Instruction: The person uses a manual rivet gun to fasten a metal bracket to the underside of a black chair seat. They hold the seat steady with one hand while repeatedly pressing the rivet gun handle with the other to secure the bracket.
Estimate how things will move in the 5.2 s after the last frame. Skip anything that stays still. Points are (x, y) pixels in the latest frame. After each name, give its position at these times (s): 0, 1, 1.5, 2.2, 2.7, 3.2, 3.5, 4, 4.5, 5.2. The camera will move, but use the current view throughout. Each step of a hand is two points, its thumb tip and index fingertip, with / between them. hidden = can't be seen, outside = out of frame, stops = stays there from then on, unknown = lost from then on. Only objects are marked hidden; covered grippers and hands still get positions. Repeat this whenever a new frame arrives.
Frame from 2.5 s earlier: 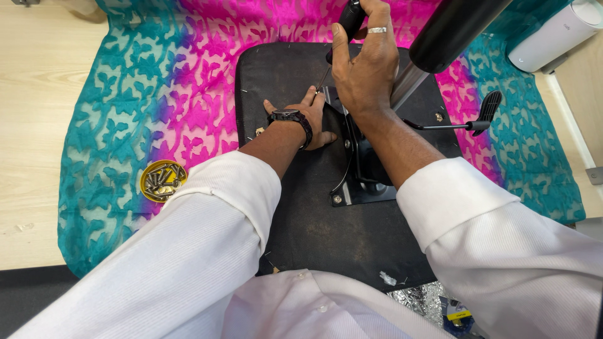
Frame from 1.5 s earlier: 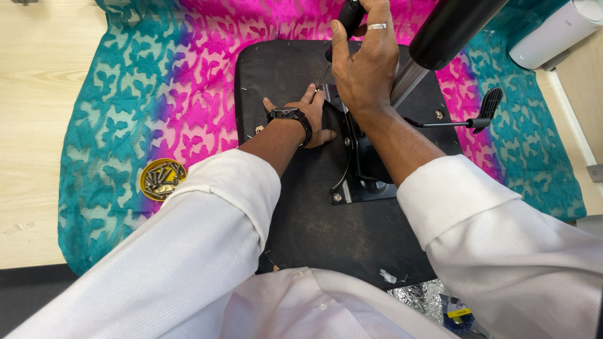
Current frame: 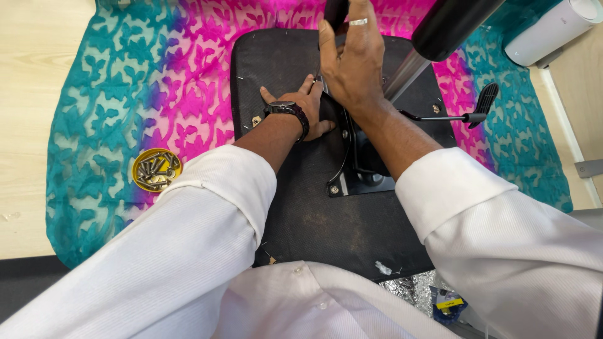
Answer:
black-handled screwdriver: (334, 20) (324, 5) (339, 12) (347, 7) (344, 5) (344, 4) (345, 6) (342, 9) stops
right hand: (323, 24)/outside (315, 23)/outside (327, 18)/outside (334, 10)/outside (330, 6)/outside (332, 7)/outside (331, 4)/outside (328, 6)/outside stops

